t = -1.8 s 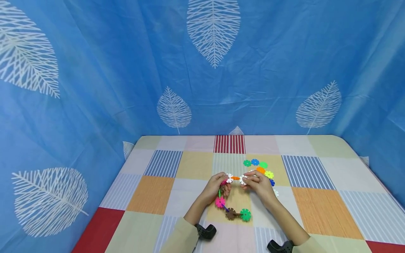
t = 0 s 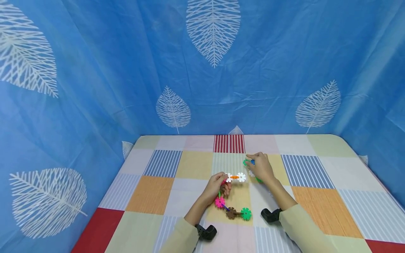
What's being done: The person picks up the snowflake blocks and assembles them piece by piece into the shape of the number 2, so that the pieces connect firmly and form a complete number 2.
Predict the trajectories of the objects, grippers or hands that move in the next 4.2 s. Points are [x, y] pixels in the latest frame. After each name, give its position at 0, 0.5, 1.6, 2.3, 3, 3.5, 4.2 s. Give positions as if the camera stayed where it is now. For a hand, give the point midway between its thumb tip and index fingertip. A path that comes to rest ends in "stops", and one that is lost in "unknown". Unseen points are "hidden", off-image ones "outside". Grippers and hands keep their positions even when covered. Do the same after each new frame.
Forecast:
white snowflake block: [241, 177] [242, 178] [241, 178] [234, 170] [238, 174] [239, 175] [240, 179]
green snowflake block: [246, 162] [245, 166] [248, 176] [242, 168] [246, 173] [246, 174] [248, 179]
white snowflake block: [252, 172] [252, 172] [252, 172] [251, 173] [265, 185] [268, 182] [256, 179]
light blue snowflake block: [252, 162] [252, 162] [252, 162] [254, 162] [266, 172] stops
orange snowflake block: [260, 170] [260, 170] [260, 170] [259, 170] [272, 181] hidden hidden
light green snowflake block: [259, 181] hidden hidden [262, 177] [276, 187] [275, 190] [275, 190]
right hand: [248, 160] [247, 168] [251, 179] [255, 166] [266, 176] [268, 180] [258, 176]

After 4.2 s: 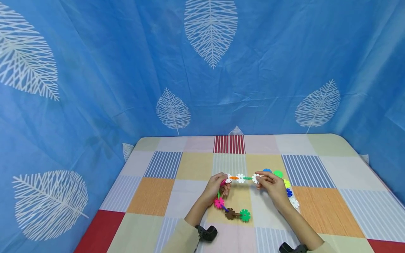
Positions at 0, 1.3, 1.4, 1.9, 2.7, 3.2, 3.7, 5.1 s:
multicolored snowflake block chain: [225, 195] [226, 195] [226, 195] [226, 195] [226, 195] [218, 194] stops
white snowflake block: [240, 179] [241, 179] [242, 179] [241, 180] [241, 179] [230, 178] [229, 180] hidden
green snowflake block: [248, 179] [249, 179] [249, 179] [248, 180] [248, 179] [237, 179] stops
white snowflake block: [256, 179] [256, 179] [257, 179] [255, 180] [254, 178] [242, 178] [241, 180] [240, 180]
light blue snowflake block: [267, 171] [267, 171] [267, 171] [267, 171] [267, 171] [267, 171] [266, 171] [247, 180]
left hand: [229, 180] [230, 182] [230, 182] [231, 182] [230, 181] [240, 178] [238, 182] [238, 182]
right hand: [258, 176] [259, 176] [259, 176] [258, 178] [256, 175] [245, 176] [267, 172] unknown

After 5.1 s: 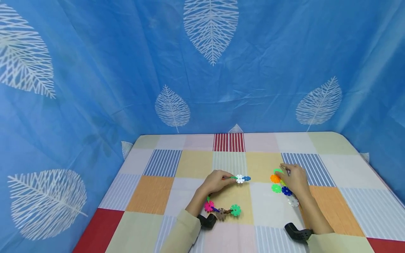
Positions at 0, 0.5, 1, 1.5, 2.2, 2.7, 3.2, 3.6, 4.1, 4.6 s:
multicolored snowflake block chain: [216, 194] [216, 193] [216, 193] [218, 192] [221, 186] [224, 182] [233, 161] [239, 174] [239, 174] [242, 171]
white snowflake block: hidden hidden hidden [227, 179] [229, 175] [231, 171] [238, 165] [239, 181] [239, 182] [244, 177]
green snowflake block: [234, 178] [233, 177] [233, 177] [233, 177] [235, 175] [237, 170] [240, 170] [234, 184] [235, 185] [241, 181]
white snowflake block: [240, 179] [240, 179] [240, 178] [239, 177] [241, 174] [244, 170] [241, 175] [230, 188] [230, 189] [237, 185]
light blue snowflake block: [247, 179] [247, 178] [246, 178] [245, 177] [248, 174] [250, 170] [243, 180] [225, 192] [225, 193] [234, 189]
light green snowflake block: hidden [261, 174] [252, 178] [251, 176] [254, 173] [256, 170] [244, 186] [220, 197] [221, 198] [229, 194]
orange snowflake block: [275, 179] [275, 179] [275, 179] [275, 179] [275, 179] [275, 179] [275, 179] [275, 179] [272, 180] [259, 182]
left hand: [238, 180] [238, 180] [238, 180] [234, 172] [222, 173] [210, 180] [216, 166] [220, 167] [219, 196] [230, 197]

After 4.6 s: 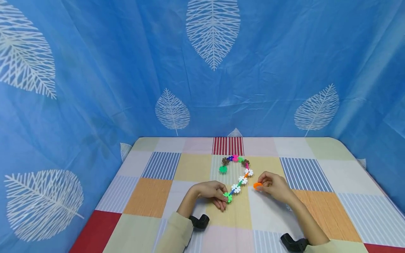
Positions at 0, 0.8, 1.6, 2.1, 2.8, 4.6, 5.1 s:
orange snowflake block: [258, 186] [236, 194] stops
light green snowflake block: [275, 192] [275, 192] [275, 192] [274, 189] [242, 193] stops
right hand: [259, 186] [236, 198] [240, 196] [271, 191] [247, 192] [244, 195] [252, 186]

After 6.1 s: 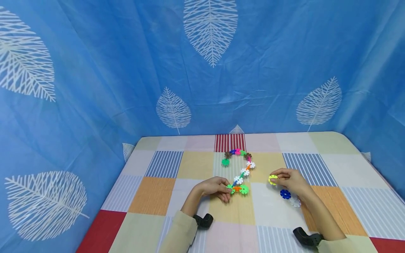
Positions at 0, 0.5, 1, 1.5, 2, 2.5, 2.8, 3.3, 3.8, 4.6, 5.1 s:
light green snowflake block: [230, 189] [231, 188] [231, 188] [229, 190] [230, 191] [223, 188] [222, 192] hidden hidden hidden hidden
orange snowflake block: [237, 189] [237, 188] [237, 188] [235, 190] [236, 191] [228, 190] [228, 192] hidden hidden hidden hidden
light green snowflake block: [244, 190] [244, 188] [244, 189] [242, 191] [243, 192] [235, 192] [235, 193] [235, 189] [239, 193] [238, 191] [238, 189]
yellow snowflake block: [273, 179] [252, 185] [251, 187] [249, 190] [250, 191] [243, 192] stops
dark blue snowflake block: [285, 194] [285, 194] [285, 194] [285, 194] [286, 194] [287, 194] [277, 190] [251, 191] stops
left hand: [232, 192] [232, 190] [232, 191] [232, 195] [232, 195] [229, 192] [237, 184] [243, 190] stops
right hand: [272, 178] [254, 187] [253, 191] [252, 193] [260, 188] [285, 194] [276, 189] [255, 190] [254, 190] [278, 190] [296, 202]

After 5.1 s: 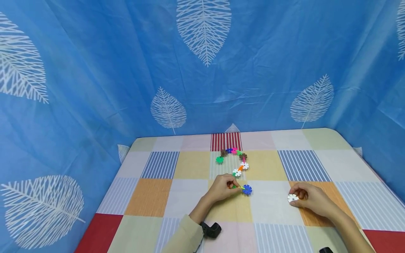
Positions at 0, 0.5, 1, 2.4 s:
white snowflake block: [292, 198] [255, 189] stops
right hand: [292, 199] [258, 189] [258, 188] [256, 191]

